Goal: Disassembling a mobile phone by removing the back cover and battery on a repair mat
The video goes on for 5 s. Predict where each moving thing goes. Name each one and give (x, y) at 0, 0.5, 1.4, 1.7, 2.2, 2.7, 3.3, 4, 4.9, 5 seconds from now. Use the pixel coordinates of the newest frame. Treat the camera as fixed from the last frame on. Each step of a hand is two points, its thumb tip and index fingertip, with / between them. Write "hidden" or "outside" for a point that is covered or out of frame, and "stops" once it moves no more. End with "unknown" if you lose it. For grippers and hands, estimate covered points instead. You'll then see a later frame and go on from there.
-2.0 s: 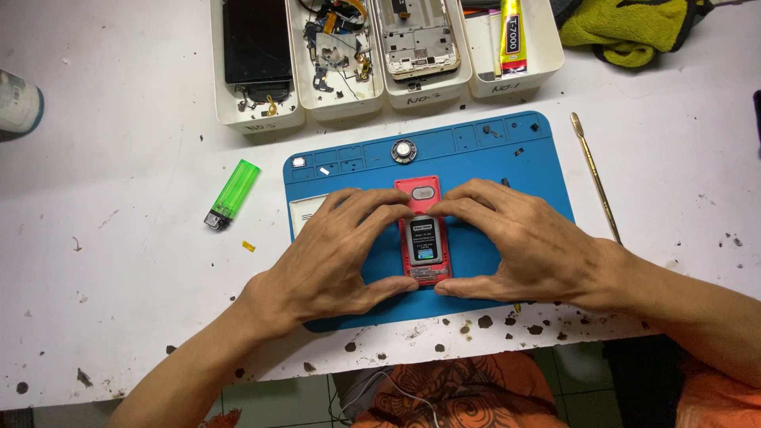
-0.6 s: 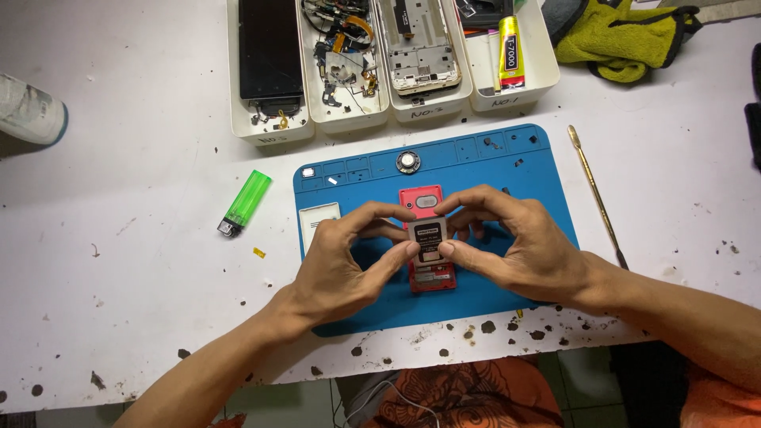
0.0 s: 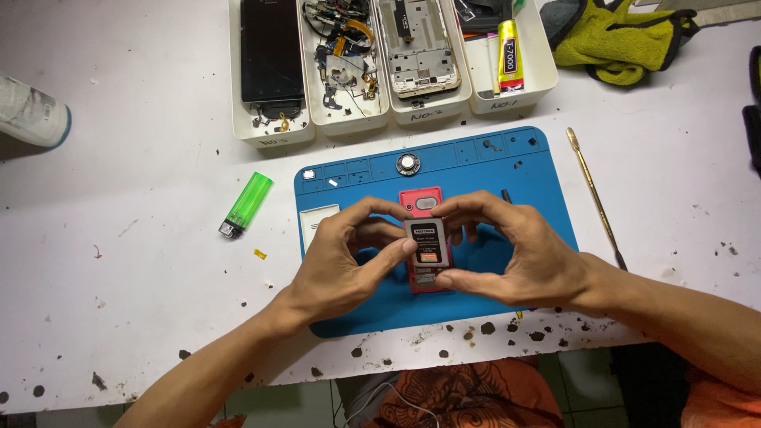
grey phone battery with black label: (427, 243) (430, 250) (448, 258) (445, 248) (442, 246) (439, 244) (429, 250) (509, 188) (541, 187) (541, 186)
left hand: (413, 245)/(411, 221) (414, 249)/(416, 224) (404, 236)/(400, 209) (403, 235)/(401, 212) (411, 241)/(409, 225) (412, 242)/(407, 224) (415, 247)/(411, 229) (401, 245)/(394, 209) (395, 244)/(392, 202) (396, 242)/(393, 202)
right hand: (440, 285)/(432, 212) (435, 293)/(434, 218) (440, 286)/(442, 223) (446, 268)/(438, 211) (444, 273)/(440, 214) (439, 282)/(443, 215) (433, 283)/(435, 218) (528, 225)/(509, 159) (560, 221)/(534, 163) (559, 220)/(531, 163)

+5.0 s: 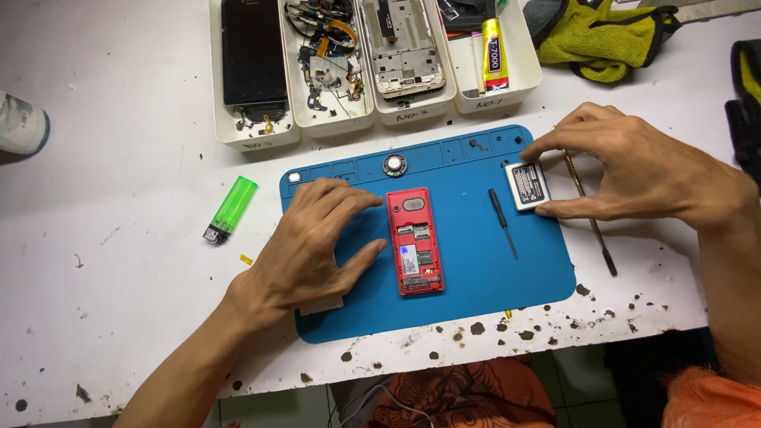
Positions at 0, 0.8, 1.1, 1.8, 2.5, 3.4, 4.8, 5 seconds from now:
grey phone battery with black label: (527, 184) (523, 186) (521, 186) (519, 180) (516, 180) (509, 166) stops
white phone back cover: (321, 306) (312, 263) (312, 264) (300, 252) (299, 246) (295, 218) stops
small black screwdriver: (502, 221) (502, 221) (502, 221) (502, 221) (502, 221) (502, 221) (475, 216) (462, 227)
left hand: (383, 244)/(379, 204) (316, 227)/(316, 205) (288, 222)/(293, 209) (285, 201)/(290, 186) (275, 192)/(278, 186) (322, 193)/(325, 194) (403, 244)/(398, 208) (414, 301)/(408, 210)
right hand: (546, 218)/(518, 162) (545, 218)/(523, 169) (548, 218)/(521, 165) (544, 209)/(523, 158) (544, 210)/(522, 163) (503, 227)/(488, 196) (470, 214)/(448, 198) (453, 210)/(438, 200)

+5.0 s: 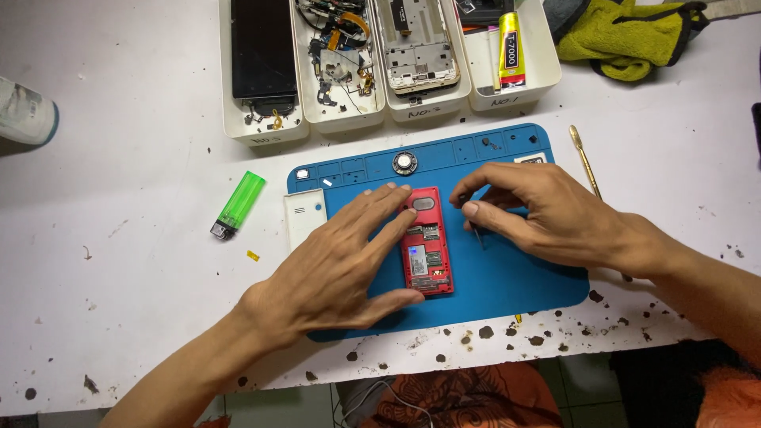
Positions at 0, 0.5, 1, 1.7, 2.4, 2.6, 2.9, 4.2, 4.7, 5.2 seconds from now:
small black screwdriver: (474, 228) (454, 234) (452, 231) (448, 236) (444, 236) (444, 236) (444, 237) (447, 234) (447, 235) hidden
right hand: (466, 211)/(450, 200) (453, 228)/(446, 200) (459, 224)/(445, 203) (456, 231)/(449, 217) (454, 235)/(447, 223) (453, 236)/(446, 223) (453, 237)/(446, 222) (453, 243)/(434, 217) (453, 255)/(439, 225) (448, 251)/(444, 234)

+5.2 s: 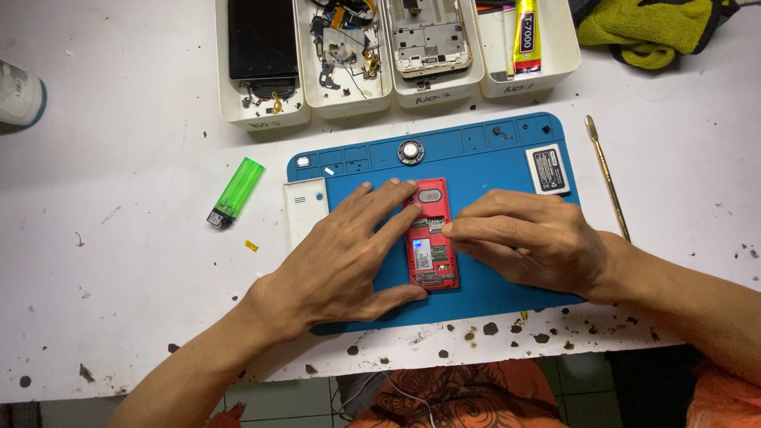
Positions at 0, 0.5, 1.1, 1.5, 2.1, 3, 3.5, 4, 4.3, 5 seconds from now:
right hand: (456, 246)/(452, 228) (456, 250)/(449, 228) (456, 252)/(451, 231) (457, 251)/(450, 229) (457, 250)/(450, 230) (463, 244)/(452, 232) (459, 248)/(447, 227) (458, 244)/(450, 220) (457, 250)/(446, 227) (470, 235)/(459, 211)

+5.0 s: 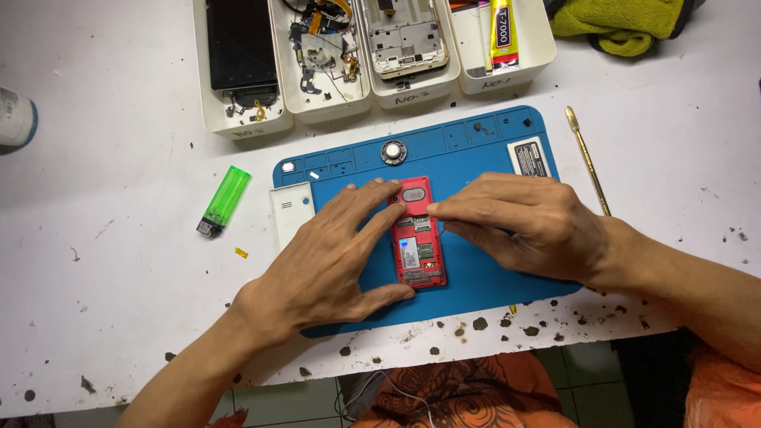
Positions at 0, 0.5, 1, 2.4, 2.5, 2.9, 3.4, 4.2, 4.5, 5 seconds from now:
small black screwdriver: (441, 226) (459, 187) (450, 181) (434, 225) (435, 225) (435, 223) (435, 222) hidden hidden hidden
right hand: (450, 232)/(437, 209) (461, 189)/(458, 157) (452, 180)/(450, 158) (439, 230)/(439, 214) (440, 230)/(438, 214) (441, 225)/(444, 212) (441, 229)/(440, 215) (425, 239)/(425, 225) stops

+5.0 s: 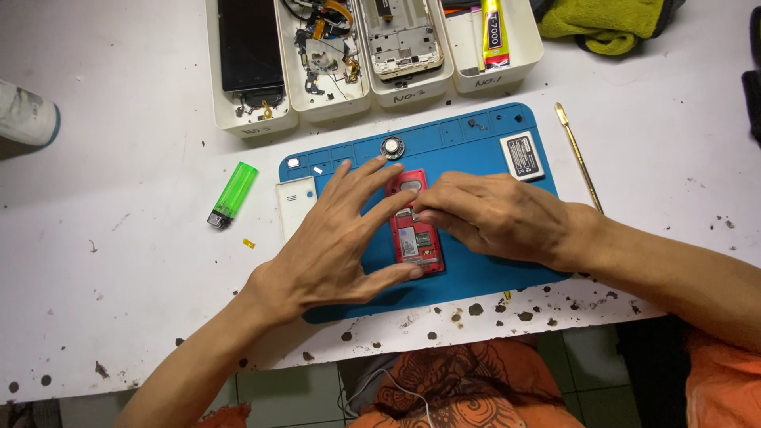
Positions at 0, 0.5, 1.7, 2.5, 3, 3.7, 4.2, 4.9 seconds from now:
small black screwdriver: hidden hidden hidden (435, 216) (451, 220) (445, 216) hidden hidden
left hand: (420, 275)/(418, 192) (432, 224)/(423, 171) (432, 224)/(403, 169) (433, 221)/(405, 171) (437, 226)/(403, 171) (437, 228)/(413, 183) (411, 285)/(394, 182) (412, 284)/(395, 182)

